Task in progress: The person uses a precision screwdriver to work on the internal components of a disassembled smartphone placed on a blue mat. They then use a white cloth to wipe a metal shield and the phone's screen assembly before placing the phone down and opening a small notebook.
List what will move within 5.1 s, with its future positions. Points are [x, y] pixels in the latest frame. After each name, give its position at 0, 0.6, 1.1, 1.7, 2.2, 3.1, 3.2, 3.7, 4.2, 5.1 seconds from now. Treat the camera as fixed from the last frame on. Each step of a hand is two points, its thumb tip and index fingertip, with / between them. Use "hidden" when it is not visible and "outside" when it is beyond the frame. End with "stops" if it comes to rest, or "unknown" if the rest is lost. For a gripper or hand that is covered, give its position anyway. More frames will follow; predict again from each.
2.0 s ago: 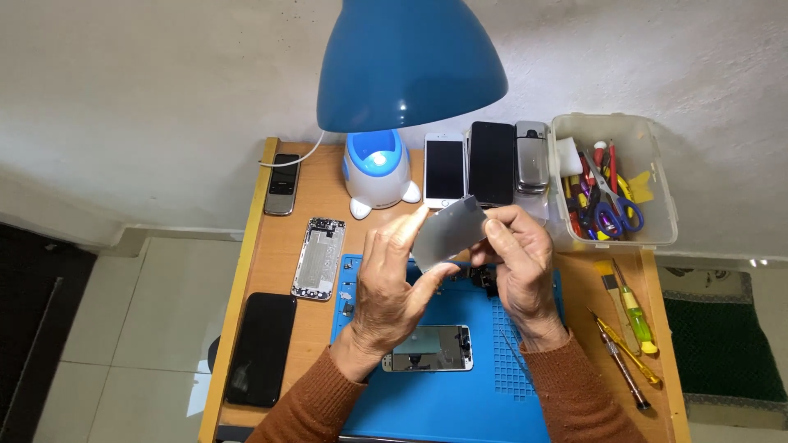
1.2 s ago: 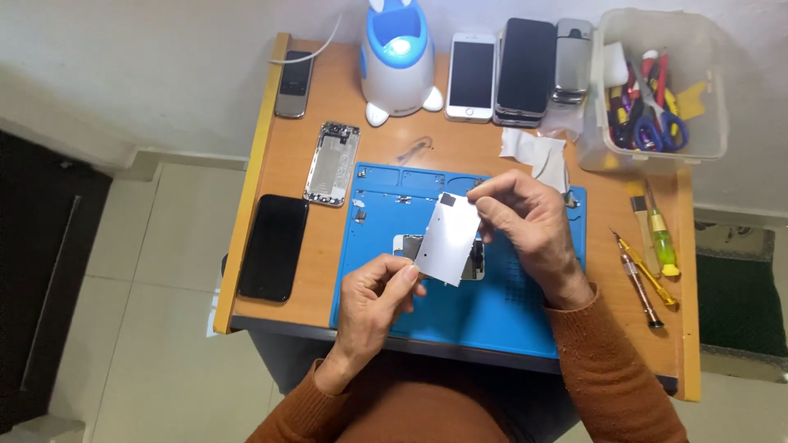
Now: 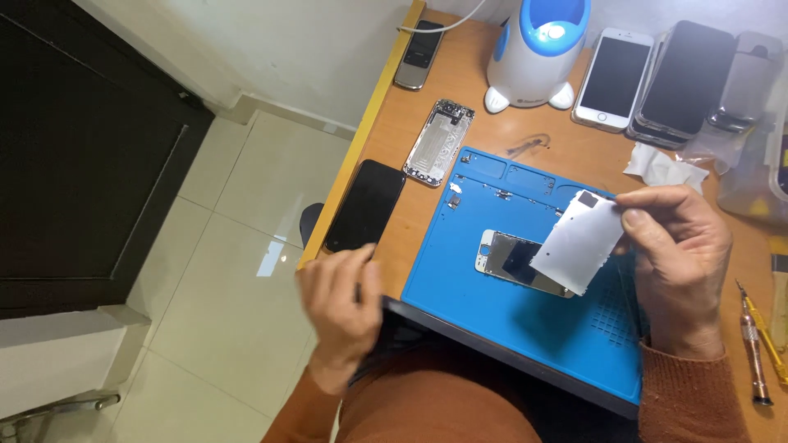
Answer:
thin metal shield plate: [580, 241] [657, 211] [611, 157] [602, 158] [593, 136] [611, 144] [611, 144] [616, 139] [619, 139] [622, 138]
left hand: [368, 261]/[371, 248] [657, 203]/[665, 155] [605, 150]/[599, 102] [594, 147]/[593, 121] [587, 126]/[574, 114] [581, 152]/[573, 138] [581, 152]/[569, 138] [595, 145]/[588, 100] [593, 156]/[601, 93] [604, 162]/[605, 93]
right hand: [627, 212]/[623, 203] [715, 196]/[729, 180] [673, 147]/[675, 125] [635, 168]/[629, 154] [630, 168]/[621, 169] [659, 159]/[670, 153] [658, 159]/[669, 153] [656, 164]/[671, 163] stops

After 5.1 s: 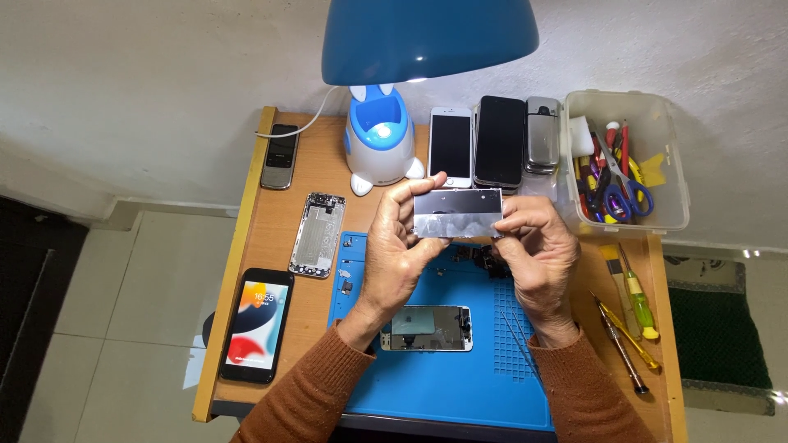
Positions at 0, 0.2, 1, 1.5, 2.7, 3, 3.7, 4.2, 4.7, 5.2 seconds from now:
thin metal shield plate: [458, 213] [460, 212] [467, 212] [467, 213] [455, 220] [452, 222] [457, 235] [460, 228] [429, 212] [407, 260]
left hand: [450, 237]/[432, 182] [456, 239]/[435, 181] [429, 237]/[437, 176] [432, 238]/[437, 175] [436, 222]/[431, 187] [433, 215]/[429, 191] [416, 210]/[434, 196] [427, 214]/[434, 192] [397, 212]/[399, 198] [375, 265]/[374, 253]
right hand: [496, 225]/[504, 226] [499, 226]/[506, 225] [504, 229]/[508, 222] [503, 230]/[504, 223] [494, 239]/[492, 229] [513, 223]/[509, 196] [501, 223]/[493, 206] [492, 230]/[496, 200] [513, 224]/[518, 196] [471, 253]/[467, 242]

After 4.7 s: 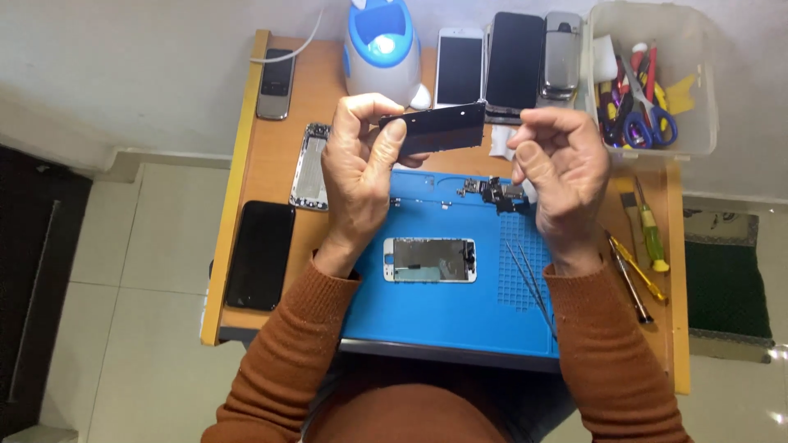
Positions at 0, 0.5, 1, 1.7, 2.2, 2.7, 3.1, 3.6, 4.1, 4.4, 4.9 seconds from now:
thin metal shield plate: [432, 129] [408, 186] [449, 166] [463, 152] [474, 174] [420, 265] stops
white phone screen assembly: [430, 260] [430, 260] [430, 260] [432, 259] [401, 256] [408, 165] [455, 123] [440, 160] [435, 156] stops
left hand: [397, 122]/[399, 107] [374, 185]/[373, 174] [418, 245]/[413, 206] [430, 281]/[422, 239] [380, 263]/[389, 249] [412, 182]/[394, 146] [465, 140]/[444, 100] [426, 117]/[435, 112] [424, 117]/[429, 112] [434, 138]/[432, 108] [434, 138]/[429, 109]
right hand: [523, 141]/[530, 111] [476, 172]/[472, 163] [483, 168]/[489, 173] [502, 152]/[512, 163] [507, 178]/[514, 183] [456, 268]/[443, 274] [515, 88]/[504, 80] [442, 134]/[437, 140] [458, 138]/[445, 136] stops

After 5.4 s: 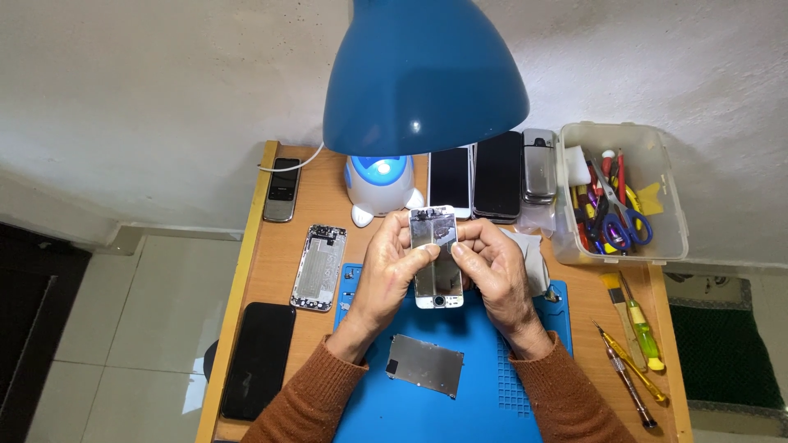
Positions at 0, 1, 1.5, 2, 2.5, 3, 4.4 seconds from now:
left hand: [435, 246]/[431, 216] [435, 246]/[429, 215] [435, 245]/[431, 216] [436, 245]/[431, 216] [435, 246]/[430, 219] [445, 257]/[443, 228] [439, 255]/[439, 224]
right hand: [455, 245]/[446, 238] [453, 247]/[445, 239] [455, 247]/[446, 238] [455, 246]/[446, 238] [456, 246]/[448, 236] [462, 252]/[459, 252] [462, 243]/[458, 247]

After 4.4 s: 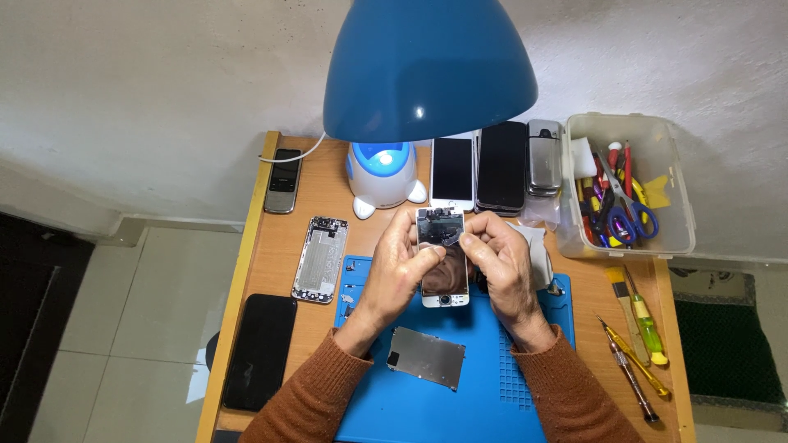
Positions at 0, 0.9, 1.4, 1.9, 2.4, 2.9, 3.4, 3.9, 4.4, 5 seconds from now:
white phone screen assembly: [442, 256] [442, 256] [442, 256] [440, 255] [445, 258] [444, 259] [429, 240] [431, 242] [451, 273] [454, 274]
left hand: [442, 248]/[442, 216] [443, 247]/[441, 216] [442, 246]/[439, 214] [443, 245]/[439, 216] [445, 252]/[445, 220] [442, 249]/[440, 217] [426, 231]/[417, 204] [421, 225]/[418, 207] [449, 245]/[454, 236] [446, 239]/[459, 238]

